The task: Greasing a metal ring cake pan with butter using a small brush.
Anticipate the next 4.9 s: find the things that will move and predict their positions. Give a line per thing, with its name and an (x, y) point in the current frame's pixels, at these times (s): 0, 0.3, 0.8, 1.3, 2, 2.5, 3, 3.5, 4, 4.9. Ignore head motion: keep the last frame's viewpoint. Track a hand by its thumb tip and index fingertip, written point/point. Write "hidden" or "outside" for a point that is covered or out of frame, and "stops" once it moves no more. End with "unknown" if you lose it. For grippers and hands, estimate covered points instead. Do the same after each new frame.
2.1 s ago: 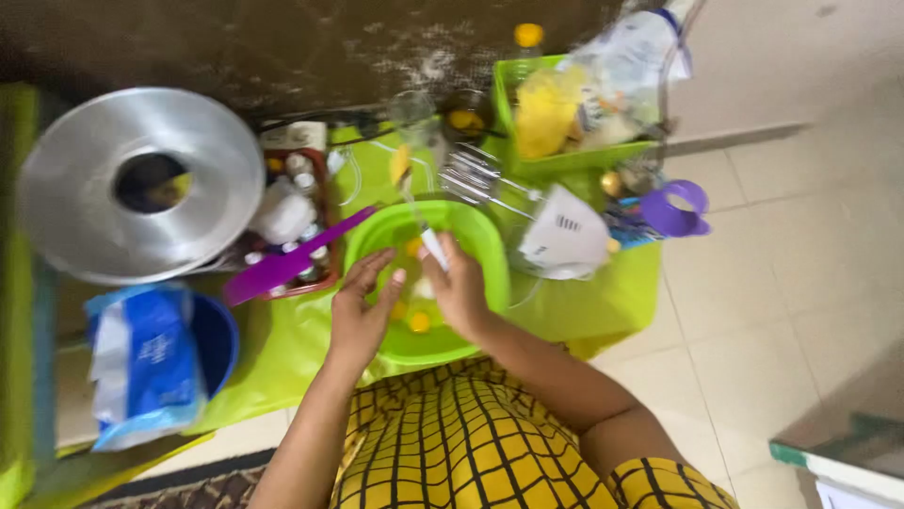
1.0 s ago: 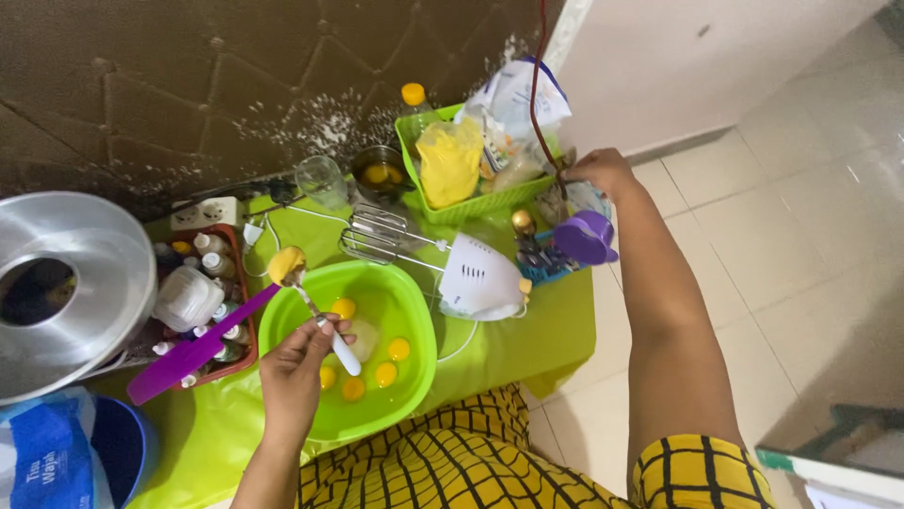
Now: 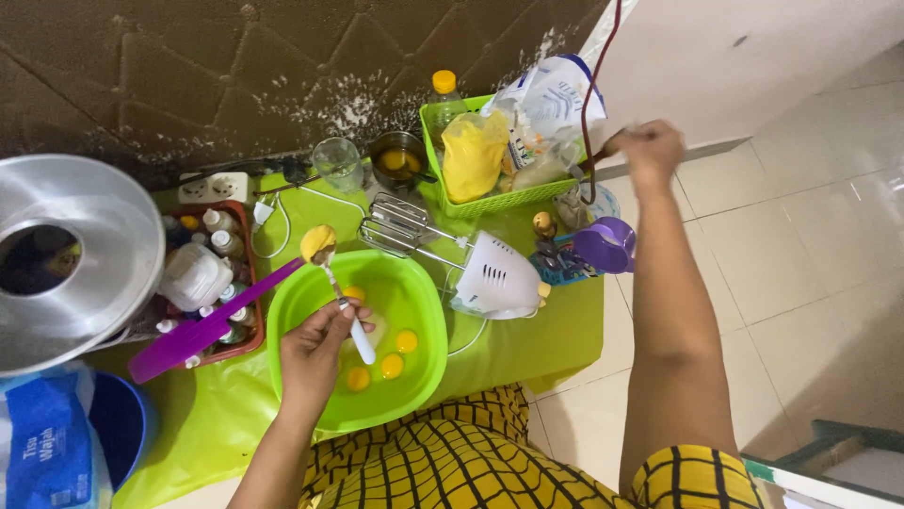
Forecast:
metal spoon with white handle: (340, 300) (356, 296) (409, 316) (433, 305) (456, 309) (466, 311) (463, 308) (441, 295) (430, 305) (238, 241)
small brush with red-brown handle: (607, 150) (756, 140) (591, 309) (543, 311) (505, 326) (501, 331) (505, 331) (502, 327) (515, 317) (531, 318)
left hand: (348, 316)/(359, 303) (359, 313)/(372, 303) (403, 329)/(415, 325) (419, 313)/(433, 312) (451, 327)/(459, 317) (461, 335)/(464, 315) (456, 331)/(459, 310) (431, 313)/(449, 304) (430, 329)/(426, 308) (262, 265)/(246, 259)
right hand: (614, 144)/(630, 143) (829, 131)/(849, 117) (577, 303)/(584, 280) (545, 329)/(541, 287) (498, 337)/(511, 313) (493, 331)/(507, 315) (503, 334)/(513, 318) (495, 336)/(508, 315) (509, 328)/(522, 307) (530, 330)/(540, 311)

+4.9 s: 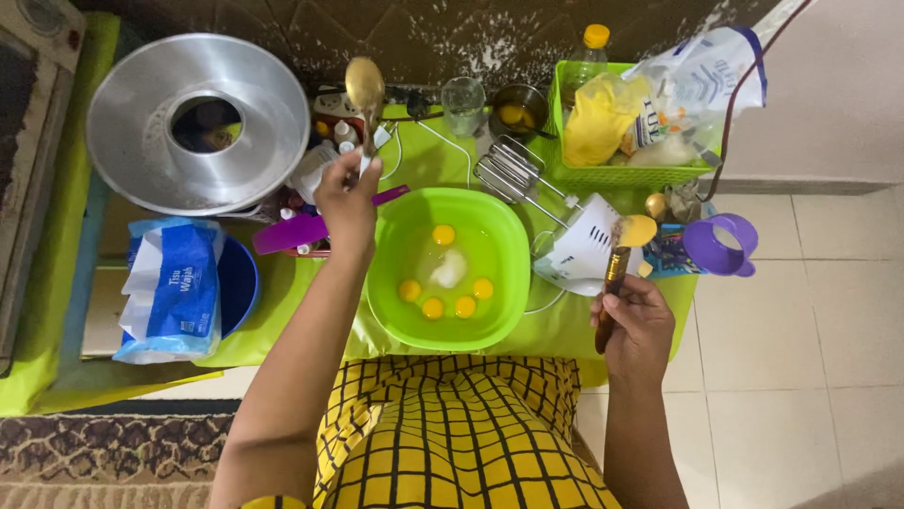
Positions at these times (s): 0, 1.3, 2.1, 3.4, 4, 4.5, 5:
metal spoon with white handle: (367, 134) (403, 148) (382, 151) stops
small brush with red-brown handle: (613, 287) (601, 252) (555, 244) (523, 208) (499, 215) (521, 234) (549, 242)
metal ring cake pan: (202, 126) (202, 126) (188, 123) (412, 236) (440, 272) (445, 271) (447, 270)
left hand: (380, 163)/(367, 154) (409, 150)/(414, 156) (214, 209)/(239, 208) (300, 266)/(330, 255) (323, 283)/(359, 278) (350, 296)/(357, 264) (364, 306)/(366, 263)
right hand: (608, 299)/(624, 283) (597, 271)/(607, 252) (554, 271)/(561, 234) (550, 232)/(536, 212) (512, 223)/(507, 224) (526, 247)/(528, 239) (564, 239)/(571, 238)

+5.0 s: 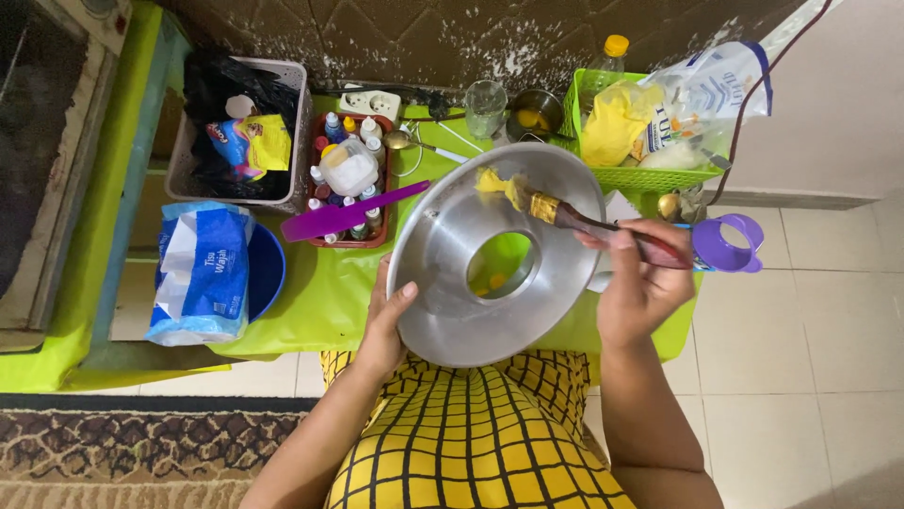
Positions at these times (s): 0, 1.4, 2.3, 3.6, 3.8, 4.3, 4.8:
small brush with red-brown handle: (600, 230) (517, 258) (567, 220) (527, 256) (475, 311) (621, 225) (600, 228)
left hand: (412, 291)/(407, 253) (437, 290)/(419, 238) (418, 292)/(416, 235) (435, 287)/(428, 235) (436, 281)/(426, 233) (400, 293)/(413, 236) (376, 289)/(398, 233)
right hand: (616, 228)/(621, 227) (515, 269)/(512, 271) (570, 231)/(568, 220) (524, 269)/(517, 258) (473, 324)/(470, 327) (620, 237)/(640, 223) (627, 250)/(633, 233)

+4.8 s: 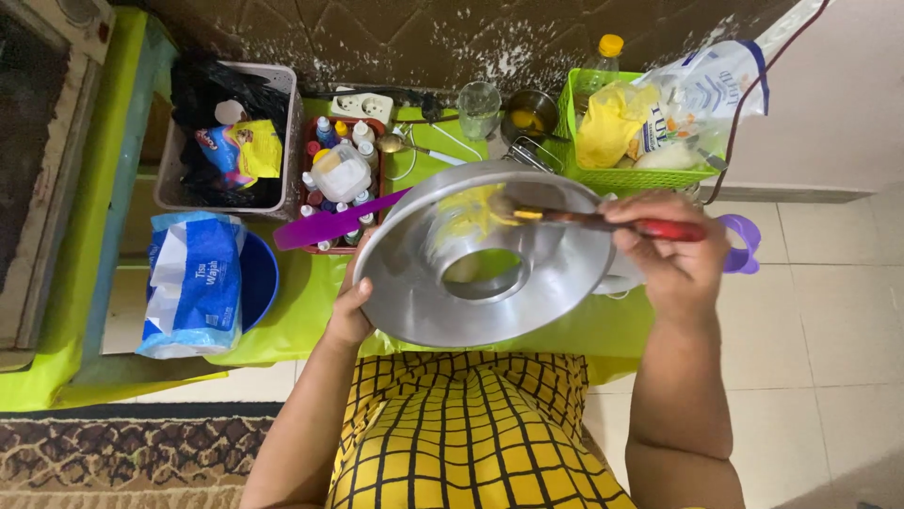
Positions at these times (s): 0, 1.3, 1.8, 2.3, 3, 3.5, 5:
small brush with red-brown handle: (593, 221) (469, 302) (441, 286) (445, 296) (507, 286) (458, 267) (508, 237)
metal ring cake pan: (483, 259) (468, 217) (475, 211) (484, 223) (490, 229) stops
left hand: (369, 288)/(390, 230) (380, 258)/(377, 224) (385, 238)/(388, 226) (397, 244)/(400, 226) (402, 254)/(400, 224) (416, 255)/(411, 223) (409, 285)/(400, 216)
right hand: (621, 242)/(626, 225) (457, 338)/(451, 324) (438, 338)/(430, 331) (447, 339)/(443, 329) (508, 280)/(501, 283) (466, 283)/(457, 280) (510, 238)/(510, 232)

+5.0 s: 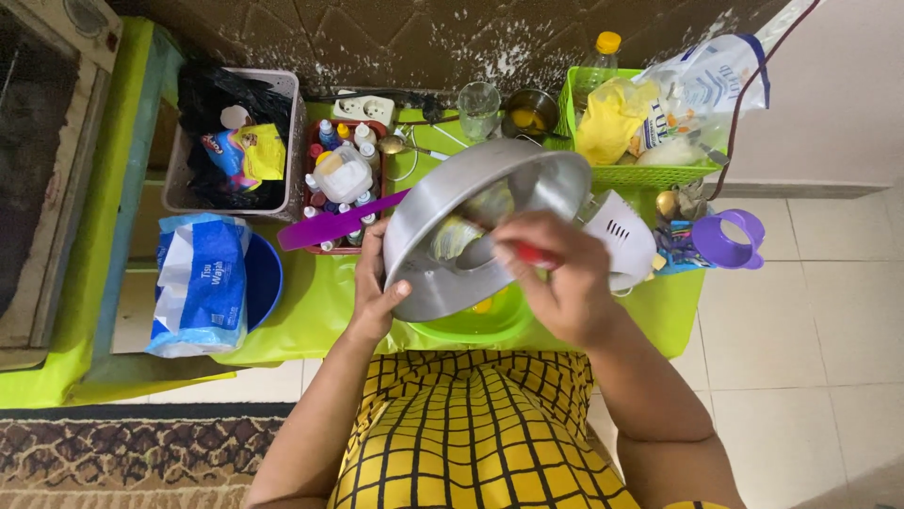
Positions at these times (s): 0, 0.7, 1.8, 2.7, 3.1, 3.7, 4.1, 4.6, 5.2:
small brush with red-brown handle: (506, 238) (585, 211) (554, 235) (564, 224) (551, 269) (548, 231) (550, 221) (474, 305) (492, 281)
metal ring cake pan: (486, 232) (453, 233) (439, 237) (418, 235) (432, 245) (449, 239) (426, 218) (417, 194) (424, 182)
left hand: (409, 286)/(401, 218) (320, 256)/(359, 234) (296, 244)/(347, 222) (276, 245)/(325, 221) (294, 252)/(337, 228) (336, 264)/(350, 234) (291, 246)/(341, 225) (297, 242)/(354, 222) (347, 228)/(367, 211)
right hand: (508, 239)/(507, 232) (602, 231)/(601, 220) (570, 254)/(566, 243) (574, 237)/(573, 227) (572, 291)/(562, 283) (562, 235)/(562, 226) (569, 227)/(567, 220) (489, 316)/(488, 315) (508, 308)/(506, 301)

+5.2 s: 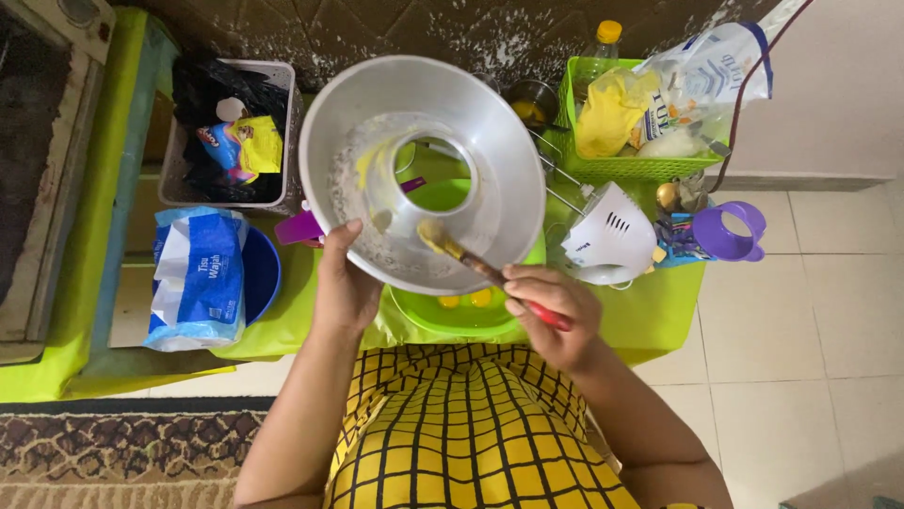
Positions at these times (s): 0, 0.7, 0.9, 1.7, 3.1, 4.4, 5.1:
small brush with red-brown handle: (493, 274) (483, 283) (474, 250) (482, 241) (514, 296) (550, 257) (560, 280)
metal ring cake pan: (425, 175) (456, 201) (464, 219) (480, 227) (430, 201) (435, 181) (405, 198)
left hand: (348, 221)/(367, 205) (408, 193)/(379, 159) (424, 210)/(395, 161) (431, 240)/(409, 166) (319, 180)/(357, 182) (299, 228)/(335, 187) (287, 255)/(312, 203)
right hand: (508, 301)/(507, 295) (499, 306)/(491, 303) (489, 290)/(486, 289) (484, 247)/(478, 242) (532, 331)/(520, 335) (568, 253)/(563, 257) (576, 290)/(573, 286)

